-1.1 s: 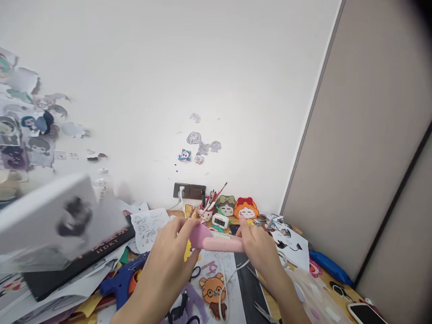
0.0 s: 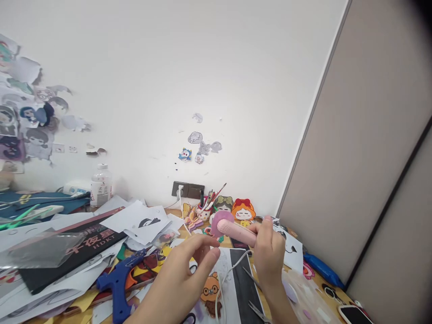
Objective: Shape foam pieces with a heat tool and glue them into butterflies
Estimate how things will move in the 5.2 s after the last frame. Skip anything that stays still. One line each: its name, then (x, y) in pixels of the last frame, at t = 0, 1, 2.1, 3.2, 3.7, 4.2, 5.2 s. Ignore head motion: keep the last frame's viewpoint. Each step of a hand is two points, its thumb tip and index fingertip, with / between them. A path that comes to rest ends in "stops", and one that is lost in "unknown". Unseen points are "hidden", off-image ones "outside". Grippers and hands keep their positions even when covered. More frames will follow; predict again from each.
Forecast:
pink mini hair straightener: (240, 234) (239, 234) (236, 242) (244, 234) (224, 249) (246, 234) (225, 248)
pink foam petal: (221, 224) (221, 225) (219, 233) (223, 243) (224, 258) (223, 251) (220, 238)
left hand: (218, 247)/(218, 252) (215, 243)/(212, 263) (216, 250)/(208, 277) (227, 267)/(219, 299) (228, 271)/(215, 308) unknown
right hand: (266, 215)/(243, 236) (265, 214)/(244, 236) (256, 212)/(238, 243) (268, 210)/(251, 241) (248, 217)/(233, 245) (270, 214)/(257, 241) (248, 219)/(242, 252)

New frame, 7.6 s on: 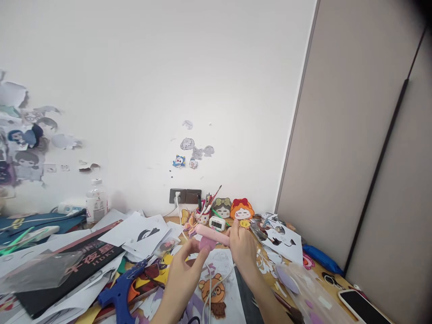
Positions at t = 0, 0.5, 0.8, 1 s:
pink foam petal: (207, 244) (210, 248) (209, 252) (230, 274)
left hand: (209, 245)/(204, 254) (208, 254)/(204, 276) (206, 260)/(201, 284) (217, 269)/(204, 298)
right hand: (235, 220)/(225, 240) (233, 219)/(223, 243) (229, 221)/(220, 248) unknown

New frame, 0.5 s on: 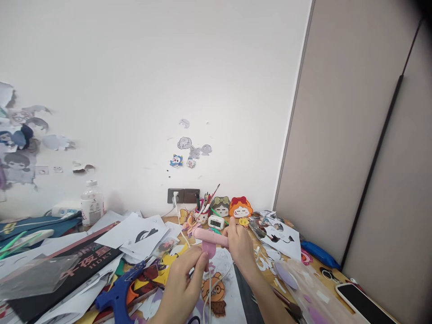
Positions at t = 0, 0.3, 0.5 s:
pink foam petal: (209, 248) (208, 251) (229, 273)
left hand: (207, 253)/(203, 275) (205, 260)/(200, 284) (216, 268)/(204, 298)

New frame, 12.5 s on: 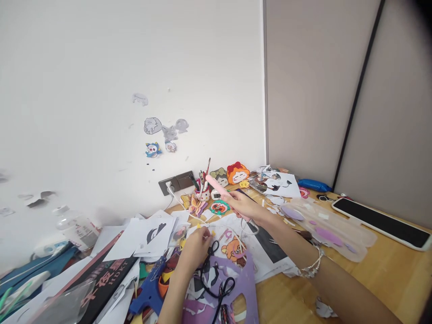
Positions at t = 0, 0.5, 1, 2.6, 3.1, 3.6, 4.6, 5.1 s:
pink mini hair straightener: (222, 193) (216, 192) (212, 206) (217, 207) (214, 206) (238, 183) (208, 218) (239, 178)
lavender foam petal: hidden (195, 212) (199, 206) (217, 207) (215, 207) (212, 211) (205, 227) (208, 227)
left hand: (213, 236)/(210, 236) (185, 214)/(186, 217) (195, 210)/(192, 212) (221, 220)/(224, 229) (223, 222)/(223, 229) (217, 222)/(217, 235) (207, 243)/(214, 270) (203, 239)/(202, 264)
right hand: (222, 195)/(224, 196) (221, 191)/(221, 195) (221, 194)/(223, 223) (238, 184)/(232, 205) (234, 184)/(228, 204) (255, 170)/(245, 192) (232, 185)/(225, 209) (251, 168)/(242, 188)

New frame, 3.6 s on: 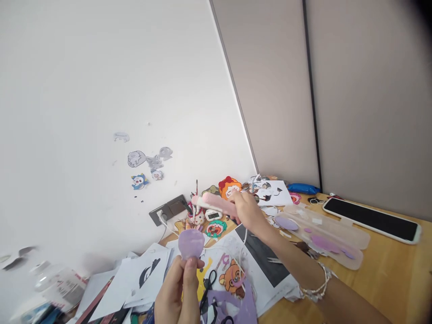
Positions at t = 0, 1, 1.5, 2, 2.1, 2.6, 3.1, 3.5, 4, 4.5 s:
pink mini hair straightener: (219, 205) (189, 252) (218, 202) (214, 230) (213, 228) (215, 225) (217, 204) (222, 207) (219, 213) (217, 208)
lavender foam petal: (191, 245) (182, 266) (183, 267) (140, 271) (136, 275) (157, 276) hidden hidden hidden (179, 266)
left hand: (195, 258)/(199, 271) (183, 286)/(193, 318) (177, 283)/(176, 315) (134, 279)/(131, 308) (127, 277)/(128, 305) (158, 251)/(156, 278) (121, 268)/(129, 267) (207, 278)/(206, 269) (207, 274)/(203, 277) (176, 255)/(181, 263)
right hand: (234, 190)/(228, 214) (210, 211)/(208, 237) (228, 189)/(222, 211) (213, 212)/(211, 238) (210, 213)/(207, 232) (209, 213)/(211, 230) (218, 200)/(226, 215) (218, 199)/(220, 211) (216, 198)/(210, 209) (214, 196)/(209, 206)

